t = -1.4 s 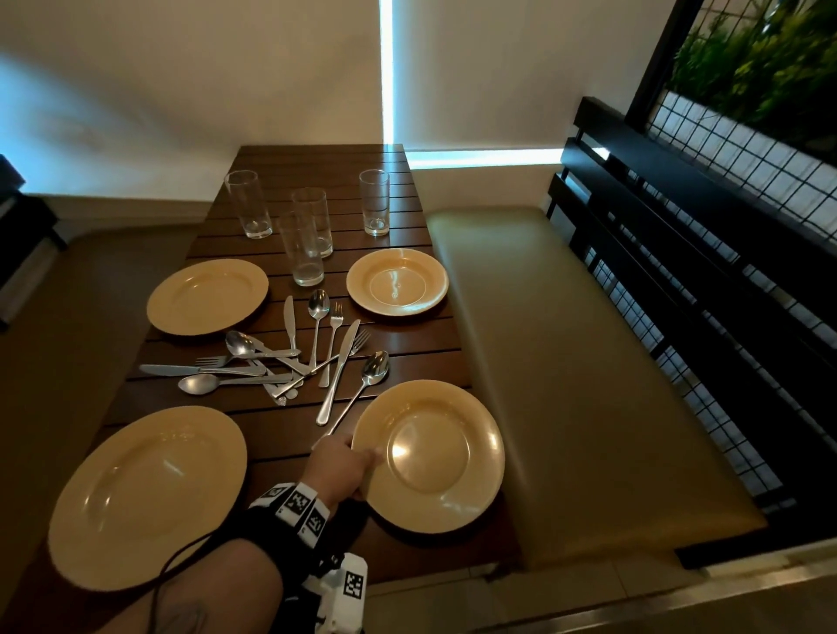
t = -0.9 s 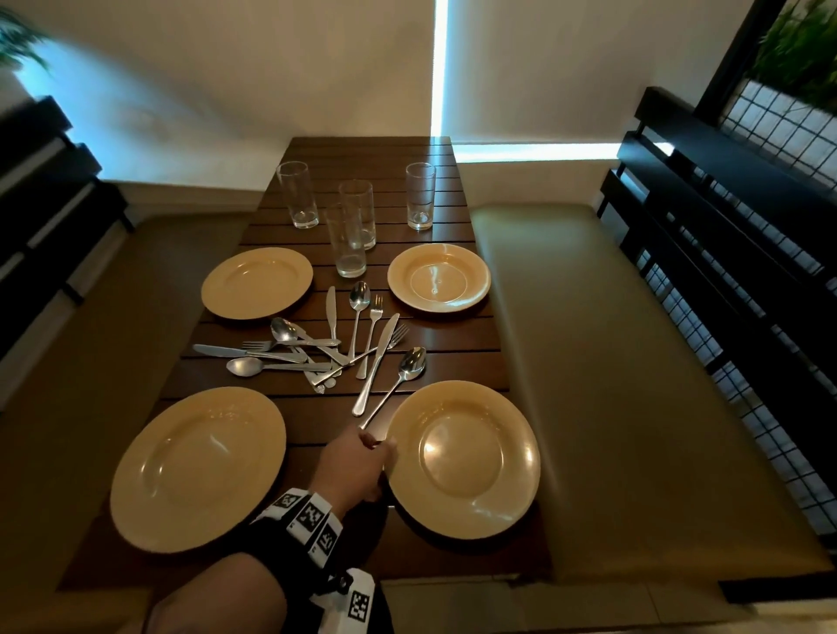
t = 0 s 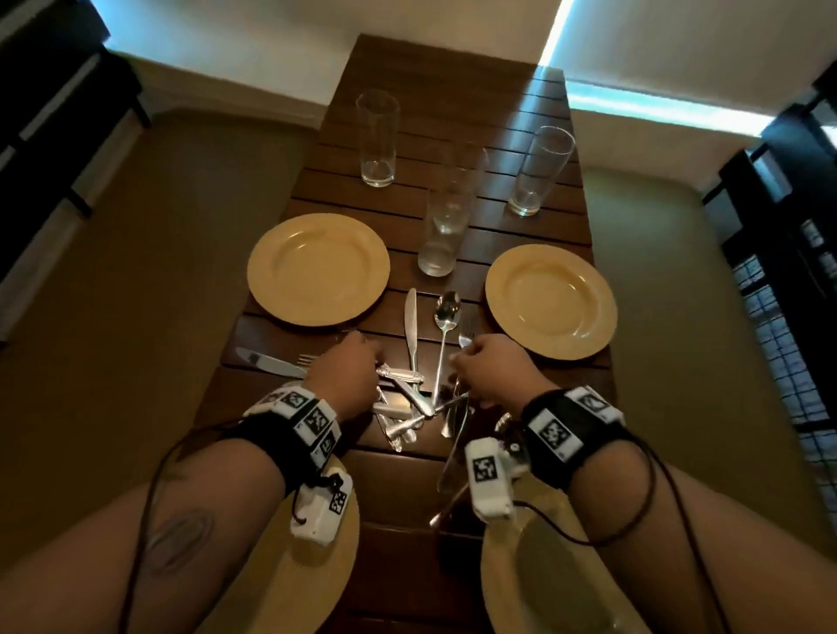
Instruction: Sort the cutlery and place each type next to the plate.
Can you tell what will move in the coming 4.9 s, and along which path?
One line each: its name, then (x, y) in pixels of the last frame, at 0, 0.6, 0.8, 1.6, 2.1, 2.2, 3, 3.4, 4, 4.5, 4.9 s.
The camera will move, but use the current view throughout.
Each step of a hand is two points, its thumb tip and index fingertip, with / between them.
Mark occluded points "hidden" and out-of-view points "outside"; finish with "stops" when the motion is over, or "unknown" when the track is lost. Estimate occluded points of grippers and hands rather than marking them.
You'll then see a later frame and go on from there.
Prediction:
bunch of silver cutlery: (418, 386) (420, 364) (443, 352) (453, 391) (472, 384) (476, 388) (499, 425) (502, 434) (491, 416) (479, 405) (496, 399)
left hand: (370, 377)/(383, 366) (374, 389)/(396, 378) (379, 411)/(407, 394) (450, 421)/(455, 413) (351, 386)/(354, 408) (353, 390)/(352, 413) (334, 365)/(334, 376) (325, 377)/(323, 389) (414, 403)/(424, 417) (484, 418)/(475, 429) (501, 448)/(474, 447)
right hand: (452, 356)/(457, 369) (437, 354)/(448, 365) (448, 325)/(453, 338) (454, 403)/(431, 403) (469, 412)/(449, 415) (473, 415)/(453, 420) (506, 423)/(478, 430) (500, 444)/(477, 438) (492, 417)/(466, 420) (488, 413)/(455, 405) (490, 411)/(472, 429)

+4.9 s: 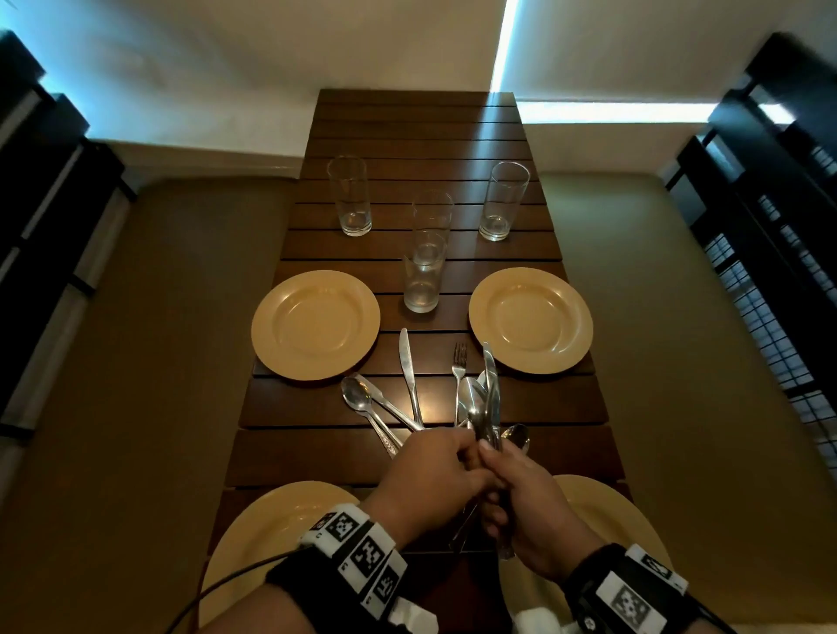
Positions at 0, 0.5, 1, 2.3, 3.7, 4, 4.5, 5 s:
bunch of silver cutlery: (487, 431) (520, 453) (529, 453) (505, 438) (557, 466) (557, 462) (561, 463) (565, 464)
left hand: (497, 475)/(474, 477) (373, 431)/(370, 447) (383, 427)/(381, 443) (485, 429)/(482, 441) (408, 411)/(400, 430) (413, 433)/(408, 445) (425, 408)/(412, 418) (408, 402)/(409, 414)
right hand: (483, 443)/(470, 460) (509, 458)/(501, 478) (521, 455)/(508, 474) (499, 446)/(483, 460) (545, 471)/(547, 493) (543, 468)/(544, 488) (542, 463)/(540, 481) (539, 465)/(519, 471)

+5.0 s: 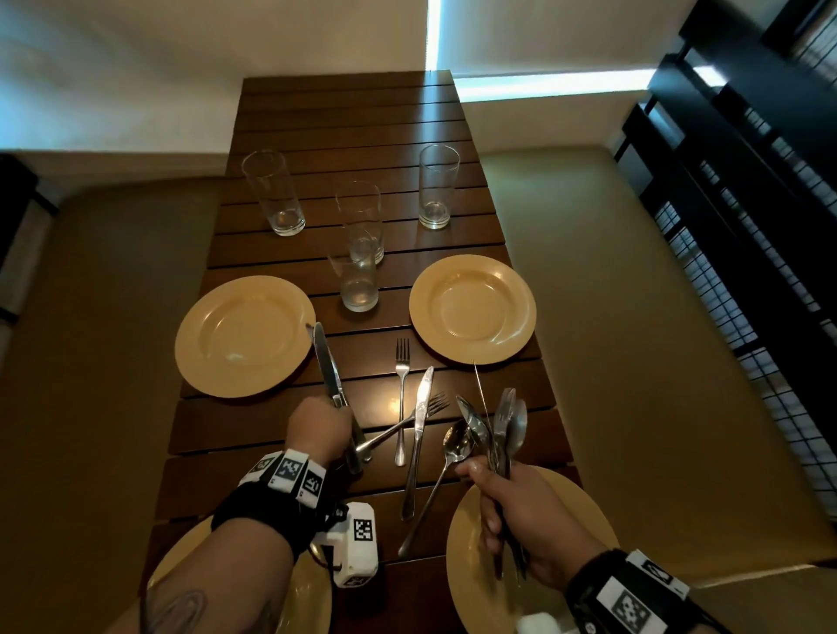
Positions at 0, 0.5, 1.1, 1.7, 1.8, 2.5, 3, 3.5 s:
bunch of silver cutlery: (500, 460) (492, 457) (468, 456) (486, 462) (497, 465) (522, 467) stops
left hand: (347, 409)/(350, 421) (320, 381)/(324, 390) (454, 470)/(454, 483) (434, 450)/(448, 439) (417, 443)/(422, 441) (438, 467)/(434, 469) (432, 460)/(428, 453) (404, 457)/(404, 462)
right hand: (473, 465)/(455, 473) (463, 474)/(442, 461) (456, 487)/(430, 475) (454, 460)/(443, 457) (466, 459)/(463, 452) (486, 467)/(491, 485) (487, 473)/(483, 496) (483, 472)/(480, 494)

